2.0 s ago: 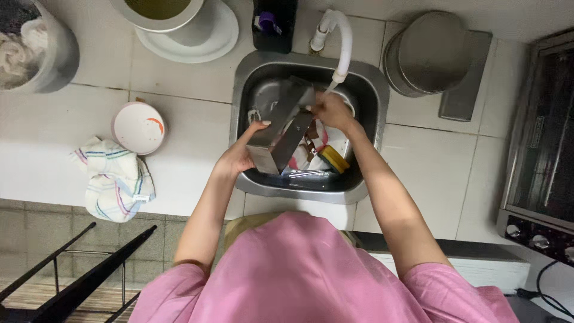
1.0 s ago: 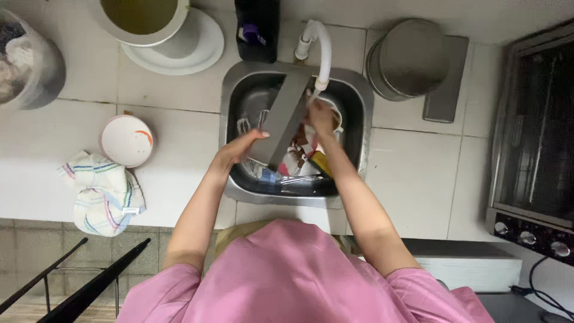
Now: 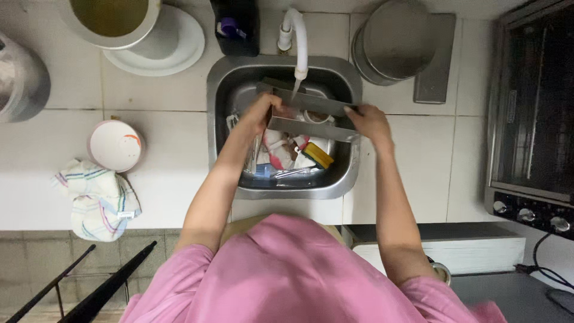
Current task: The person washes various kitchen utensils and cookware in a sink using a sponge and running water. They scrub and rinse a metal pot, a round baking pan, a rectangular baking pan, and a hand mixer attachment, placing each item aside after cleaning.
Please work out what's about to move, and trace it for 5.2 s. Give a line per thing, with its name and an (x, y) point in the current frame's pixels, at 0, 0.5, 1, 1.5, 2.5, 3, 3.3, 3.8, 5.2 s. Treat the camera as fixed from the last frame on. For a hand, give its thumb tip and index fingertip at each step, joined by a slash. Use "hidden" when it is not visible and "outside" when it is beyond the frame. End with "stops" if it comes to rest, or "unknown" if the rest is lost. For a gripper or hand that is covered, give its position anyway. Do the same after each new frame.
rectangular metal baking pan frame: (313, 115) (276, 113) (277, 111) (314, 107) (309, 103) (347, 132) (436, 133) (472, 72) (441, 55)
metal hand mixer beater: (257, 144) (257, 144) (257, 144) (257, 144) (257, 144) (257, 144) (257, 144) (296, 127) (248, 121)
left hand: (289, 106)/(292, 105) (262, 110)/(253, 89) (259, 109)/(261, 88) (280, 101)/(287, 75) (305, 104)/(276, 95) (312, 107)/(296, 123) (271, 125)/(268, 140) (276, 156)/(273, 159) (254, 138)/(255, 131)
right hand: (345, 117)/(354, 114) (272, 108)/(281, 105) (280, 103)/(292, 107) (357, 108)/(356, 91) (357, 120)/(357, 93) (389, 149)/(387, 139) (456, 167)/(455, 162) (478, 109)/(485, 98) (282, 100)/(285, 102)

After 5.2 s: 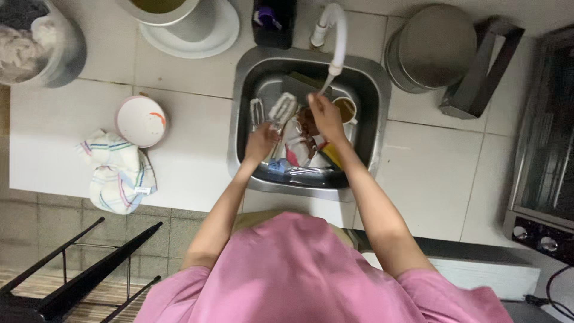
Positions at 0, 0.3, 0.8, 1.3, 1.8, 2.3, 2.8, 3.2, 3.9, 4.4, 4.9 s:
metal hand mixer beater: (283, 109) (304, 104) (304, 89) (309, 89) (304, 96) (298, 93) (304, 100) (300, 86) (307, 99) (305, 84) (307, 104)
left hand: (274, 132)/(276, 124) (299, 118)/(307, 125) (300, 112)/(310, 118) (306, 109)/(316, 115) (300, 113)/(309, 115) (302, 113)/(307, 113) (303, 121)/(305, 123) (302, 109)/(300, 109) (305, 122)/(304, 123) (303, 111)/(301, 109) (297, 126)/(297, 130)
right hand: (309, 96)/(310, 99) (298, 66)/(296, 86) (299, 86)/(319, 91) (300, 99)/(304, 100) (309, 80)/(308, 88) (299, 100)/(301, 103) (311, 85)/(312, 95) (305, 96)/(302, 108) (318, 84)/(318, 92) (310, 95)/(305, 102) (318, 93)/(320, 103)

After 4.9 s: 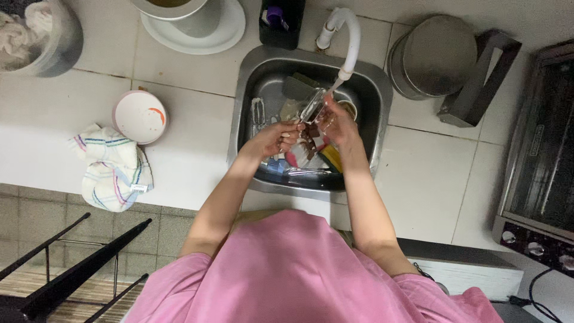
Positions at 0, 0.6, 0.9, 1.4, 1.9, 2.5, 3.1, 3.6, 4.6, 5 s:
metal hand mixer beater: (313, 106) (309, 108) (309, 107) (306, 98) (310, 102) (309, 103) (310, 107) (311, 106) (324, 101) (320, 99)
left hand: (302, 127)/(301, 131) (298, 119)/(301, 129) (297, 120)/(302, 126) (296, 116)/(299, 118) (296, 117)/(297, 122) (292, 125)/(294, 128) (298, 135)/(299, 133) (296, 125)/(299, 117) (310, 120)/(309, 103) (309, 119)/(309, 104)
right hand: (325, 95)/(325, 106) (317, 101)/(318, 102) (319, 104)/(314, 99) (326, 106)/(320, 101) (319, 98)/(317, 98) (326, 105)/(324, 102) (323, 104)/(318, 101) (329, 103)/(327, 95) (317, 103)/(325, 104) (319, 96)/(325, 95)

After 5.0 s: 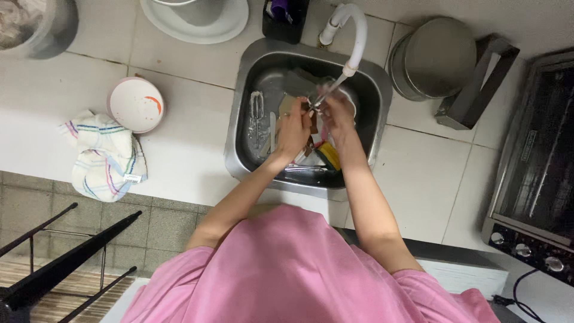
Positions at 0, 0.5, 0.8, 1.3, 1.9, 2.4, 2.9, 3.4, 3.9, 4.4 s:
metal hand mixer beater: (320, 97) (324, 95) (320, 91) (318, 83) (319, 88) (319, 94) (312, 96) (316, 93) (319, 96) (321, 94)
left hand: (308, 117)/(309, 102) (307, 118)/(311, 100) (302, 121)/(305, 102) (304, 111)/(303, 95) (309, 107)/(309, 100) (307, 107)/(310, 97) (291, 103)/(297, 96) (301, 107)/(308, 88) (300, 110)/(305, 90) (311, 114)/(313, 102)
right hand: (319, 94)/(325, 93) (329, 81)/(334, 84) (308, 91)/(318, 90) (315, 95)/(319, 97) (317, 102)/(315, 100) (314, 107)/(315, 103) (316, 109)/(316, 104) (312, 98)/(316, 96) (332, 92)/(335, 95) (321, 93)/(325, 94)

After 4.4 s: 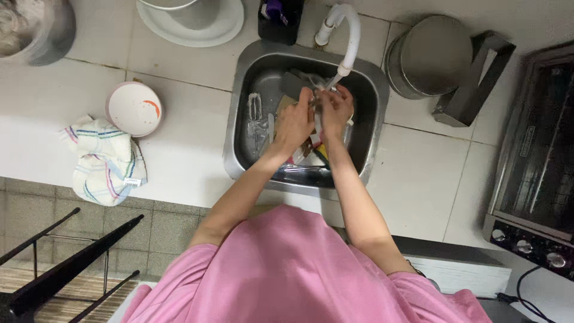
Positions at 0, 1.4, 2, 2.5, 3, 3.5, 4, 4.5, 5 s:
metal hand mixer beater: (319, 92) (274, 118) stops
metal hand mixer beater: (255, 107) (299, 105) (307, 99) (315, 92) (306, 93) (316, 88) (316, 99) (300, 90) (302, 90)
left hand: (310, 112)/(311, 100) (284, 125)/(287, 128) (303, 117)/(309, 127) (305, 114)/(308, 116) (298, 109)/(301, 111) (304, 110)/(306, 110) (302, 117)/(306, 113) (289, 113)/(294, 111) (296, 107)/(302, 117)
right hand: (319, 91)/(324, 92) (317, 96)/(319, 99) (315, 73)/(309, 90) (293, 100)/(297, 104) (309, 71)/(322, 85) (305, 100)/(314, 98) (318, 86)/(322, 93) (325, 92)/(328, 99) (295, 104)/(298, 105)

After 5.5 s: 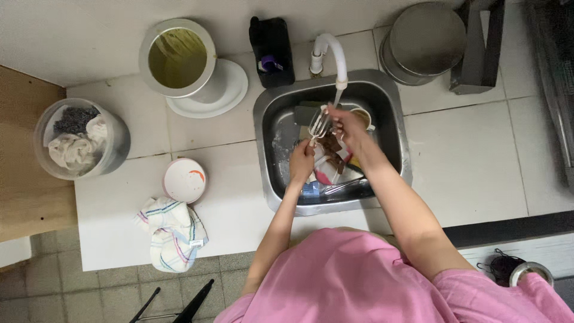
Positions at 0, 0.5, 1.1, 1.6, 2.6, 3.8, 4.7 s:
metal hand mixer beater: (320, 123) (316, 113) (325, 119) (311, 116) (317, 122) (327, 126) (324, 125)
left hand: (313, 142)/(318, 144) (311, 135)/(320, 140) (321, 138)/(325, 145) (312, 139)/(315, 140) (317, 151)/(318, 150) (323, 150)/(322, 149) (316, 150)/(322, 157)
right hand: (323, 107)/(330, 118) (321, 129)/(323, 130) (331, 104)/(339, 117) (317, 125)/(319, 128) (329, 106)/(329, 115) (343, 112)/(337, 118) (329, 118)/(326, 120)

